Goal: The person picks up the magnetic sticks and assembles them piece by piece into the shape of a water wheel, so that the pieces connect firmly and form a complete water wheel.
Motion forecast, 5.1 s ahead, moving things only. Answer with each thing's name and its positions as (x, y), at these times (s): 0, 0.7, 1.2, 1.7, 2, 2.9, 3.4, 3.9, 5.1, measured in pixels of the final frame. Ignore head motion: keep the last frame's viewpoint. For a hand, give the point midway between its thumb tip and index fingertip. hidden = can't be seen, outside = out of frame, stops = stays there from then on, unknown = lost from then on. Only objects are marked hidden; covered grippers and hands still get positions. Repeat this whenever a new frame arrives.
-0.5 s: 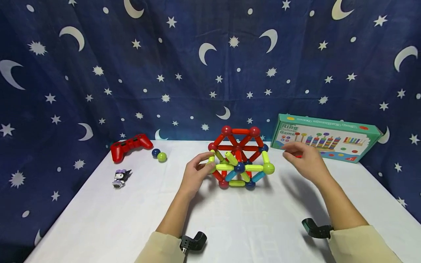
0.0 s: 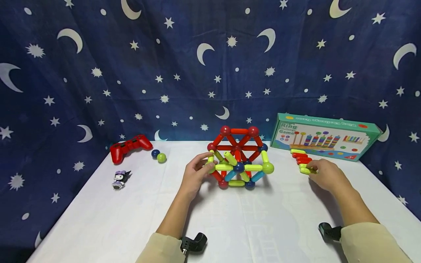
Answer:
lime green magnetic stick: (307, 171) (278, 152) (248, 160) stops
lime green magnetic ball: (161, 158) (161, 158) (161, 158) (161, 158) (161, 158) (161, 158) (161, 158) (164, 156) (191, 136)
left hand: (214, 159) (214, 159) (214, 160) (214, 160) (214, 159) (183, 153) (156, 154) (163, 156) (192, 134)
right hand: (312, 175) (277, 149) (250, 161) (249, 160) (248, 159) (249, 157) (251, 158) (256, 157) (257, 161)

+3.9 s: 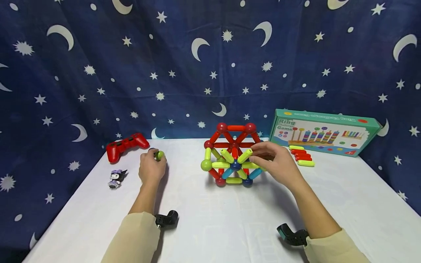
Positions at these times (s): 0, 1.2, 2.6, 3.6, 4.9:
lime green magnetic stick: (306, 163) (306, 163) (306, 163) (301, 167) (260, 156)
lime green magnetic ball: (160, 155) (186, 134) (252, 145) stops
left hand: (159, 154) (188, 132) (256, 146) stops
right hand: (252, 154) (254, 158) (302, 157) (302, 169) (260, 154)

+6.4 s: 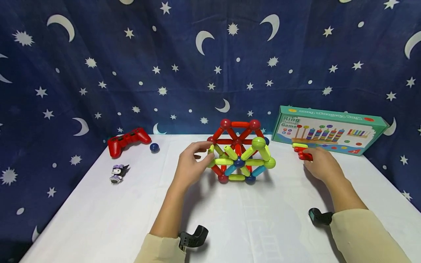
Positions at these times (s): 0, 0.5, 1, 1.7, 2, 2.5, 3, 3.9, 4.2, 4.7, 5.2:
red magnetic stick: (305, 157) (302, 165) (286, 136) (236, 132) (217, 145) (215, 153) stops
dark blue magnetic ball: (155, 148) (155, 148) (155, 148) (155, 148) (155, 148) (155, 148) (155, 148) (155, 148) (155, 147) (155, 146) (178, 136)
left hand: (214, 150) (212, 156) (211, 159) (212, 162) (211, 162) (212, 162) (212, 162) (209, 160) (169, 146) (157, 144) (180, 135)
right hand: (308, 159) (304, 168) (288, 137) (238, 133) (218, 146) (215, 154) (217, 153) (223, 150) (234, 144) (247, 147) (251, 145)

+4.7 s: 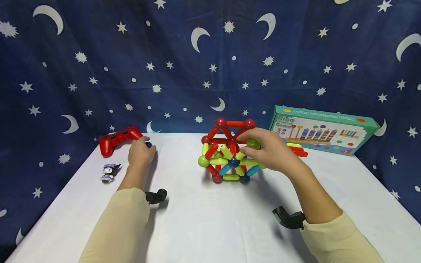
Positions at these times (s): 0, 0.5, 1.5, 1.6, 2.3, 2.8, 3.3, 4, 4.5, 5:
red magnetic stick: (301, 153) (301, 153) (301, 153) (301, 153) (301, 153) (299, 157) (291, 153) (257, 120) (236, 123) (225, 128)
dark blue magnetic ball: (149, 145) (172, 135) (221, 142) stops
left hand: (150, 143) (174, 134) (224, 142) (223, 142) (218, 151) stops
right hand: (242, 147) (246, 145) (253, 141) (261, 136) (303, 155) (305, 160) (291, 152) (254, 117) (234, 121) (225, 125)

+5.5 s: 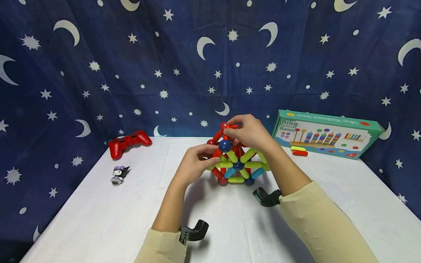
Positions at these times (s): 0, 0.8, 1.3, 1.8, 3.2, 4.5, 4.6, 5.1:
red magnetic stick: (300, 153) (300, 153) (300, 153) (299, 153) (266, 133) (255, 136) stops
right hand: (226, 130) (232, 128) (279, 133) (300, 155) (266, 130) (260, 129) (266, 128) (293, 140)

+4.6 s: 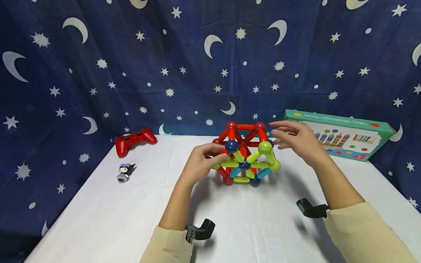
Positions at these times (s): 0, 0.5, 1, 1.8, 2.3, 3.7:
lime green magnetic stick: (302, 149) (302, 149) (304, 150) (296, 154) (290, 139) (251, 143)
right hand: (273, 128) (300, 140) (305, 151) (297, 150) (290, 133) (245, 147)

